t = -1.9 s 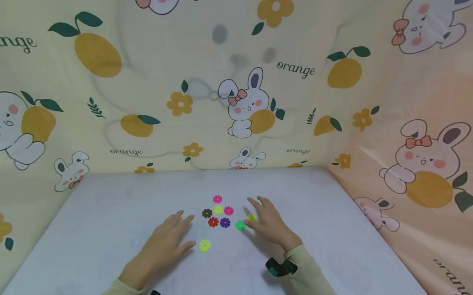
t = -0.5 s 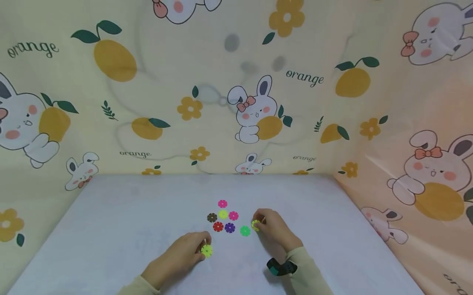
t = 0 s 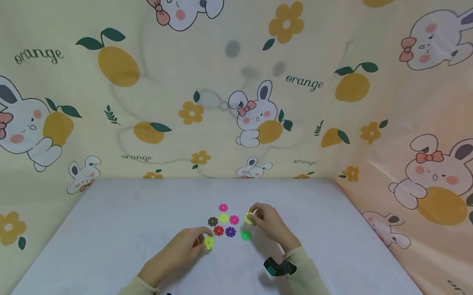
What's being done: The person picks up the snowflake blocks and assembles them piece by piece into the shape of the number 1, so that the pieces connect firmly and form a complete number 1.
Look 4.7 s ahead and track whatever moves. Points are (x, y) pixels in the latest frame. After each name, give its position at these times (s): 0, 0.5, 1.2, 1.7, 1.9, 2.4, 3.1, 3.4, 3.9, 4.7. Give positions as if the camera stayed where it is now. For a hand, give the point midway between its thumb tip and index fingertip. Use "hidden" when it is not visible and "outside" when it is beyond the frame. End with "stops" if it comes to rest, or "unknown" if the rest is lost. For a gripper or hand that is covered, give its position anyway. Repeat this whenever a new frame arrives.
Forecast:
yellow snowflake block: (209, 243) (204, 226) (203, 224) (207, 228) (206, 228) (207, 229) (209, 231) (208, 228) (204, 230) (193, 223)
yellow snowflake block: (249, 219) (241, 216) (230, 218) (225, 220) (222, 223) (220, 226) (217, 230) (217, 229) (214, 226) (203, 220)
left hand: (214, 241) (209, 225) (207, 223) (211, 227) (210, 227) (210, 227) (213, 233) (213, 231) (217, 228) (210, 221)
right hand: (252, 216) (244, 213) (235, 215) (229, 220) (226, 223) (224, 225) (221, 229) (222, 226) (219, 224) (227, 209)

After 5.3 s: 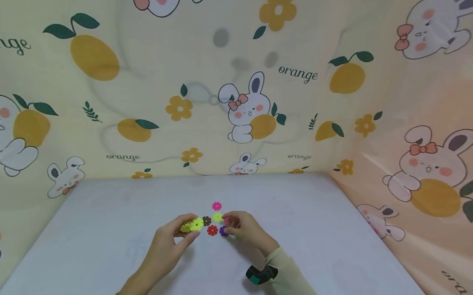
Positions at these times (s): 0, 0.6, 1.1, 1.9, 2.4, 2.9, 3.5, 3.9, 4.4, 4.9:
purple snowflake block: (223, 231) (224, 229) (226, 221) (228, 214) (221, 217) (214, 221) (211, 223) (209, 225) stops
right hand: (227, 224) (229, 228) (229, 220) (228, 211) (223, 214) (216, 218) (214, 221) (212, 224) stops

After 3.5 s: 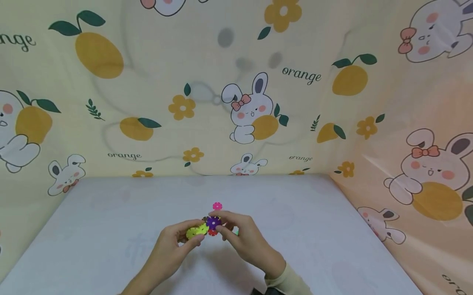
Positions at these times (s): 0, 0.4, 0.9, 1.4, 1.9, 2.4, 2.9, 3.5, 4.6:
yellow snowflake block: (191, 234) (191, 234) (190, 234) (189, 236) (185, 233) (185, 240) (186, 241) (184, 240) (174, 233)
yellow snowflake block: (202, 229) (201, 231) (200, 231) (198, 233) (194, 232) (193, 234) (194, 235) (192, 234) (181, 225)
purple snowflake block: (213, 223) (211, 225) (210, 226) (209, 226) (207, 224) (205, 226) (205, 230) (203, 227) (192, 218)
left hand: (210, 229) (209, 230) (209, 229) (211, 228) (209, 222) (210, 224) (213, 230) (211, 226) (201, 218)
right hand: (216, 221) (213, 224) (212, 225) (211, 225) (210, 224) (210, 225) (209, 227) (207, 225) (232, 204)

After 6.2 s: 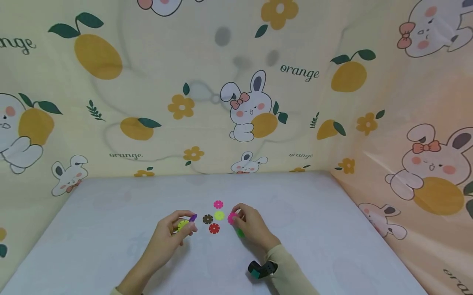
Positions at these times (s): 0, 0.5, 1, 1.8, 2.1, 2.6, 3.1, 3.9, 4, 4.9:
purple snowflake block: (193, 218) (194, 219) (194, 219) (196, 220) (197, 222) (197, 223) (196, 224) hidden hidden (189, 230)
pink snowflake block: (232, 218) (229, 206) (216, 212) (208, 217) (209, 216) (207, 218) (204, 220) (202, 219) (203, 219) (199, 225)
left hand: (201, 217) (202, 219) (201, 218) (201, 220) (205, 221) (206, 223) (205, 224) (205, 220) (205, 218) (206, 225)
right hand: (236, 215) (233, 204) (221, 209) (213, 214) (213, 213) (210, 216) (207, 219) (206, 217) (207, 217) (204, 223)

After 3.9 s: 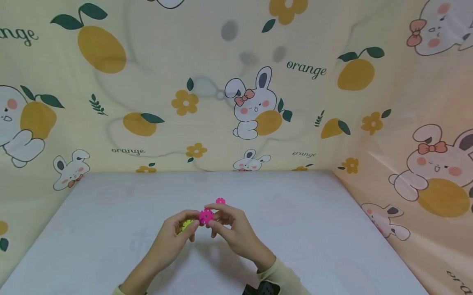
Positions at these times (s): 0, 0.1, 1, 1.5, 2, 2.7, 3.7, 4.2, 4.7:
yellow snowflake block: (183, 228) (183, 229) (181, 234) (177, 233) (177, 234) (179, 235) (182, 236) stops
yellow snowflake block: (188, 224) (188, 224) (185, 229) (182, 229) (182, 230) (183, 231) (187, 233) stops
green snowflake block: (245, 230) (245, 230) (245, 230) (245, 230) (245, 230) (244, 229) (231, 207) (220, 214) (217, 216)
left hand: (208, 217) (208, 215) (209, 223) (205, 219) (206, 221) (208, 221) (212, 223) stops
right hand: (210, 215) (210, 215) (207, 220) (231, 202) (242, 217) (249, 227) (234, 205) (224, 210) (221, 213)

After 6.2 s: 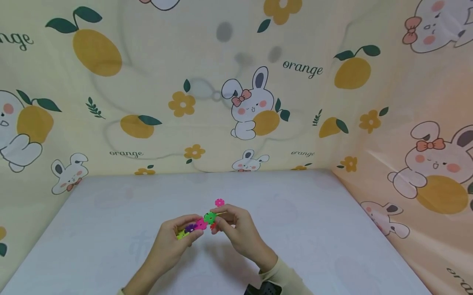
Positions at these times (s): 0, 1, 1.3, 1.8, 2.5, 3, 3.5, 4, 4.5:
purple snowflake block: (190, 229) (190, 228) (188, 228) (186, 236) (186, 238) (183, 239) (179, 235) (180, 236) (182, 237)
pink snowflake block: (200, 225) (199, 225) (199, 224) (195, 230) (192, 231) (189, 232) stops
green snowflake block: (210, 218) (209, 218) (208, 220) (205, 224) (203, 226) (201, 226) stops
right hand: (217, 216) (214, 214) (213, 216) (210, 221) (210, 223) (211, 222) (223, 214) (219, 225) (221, 233)

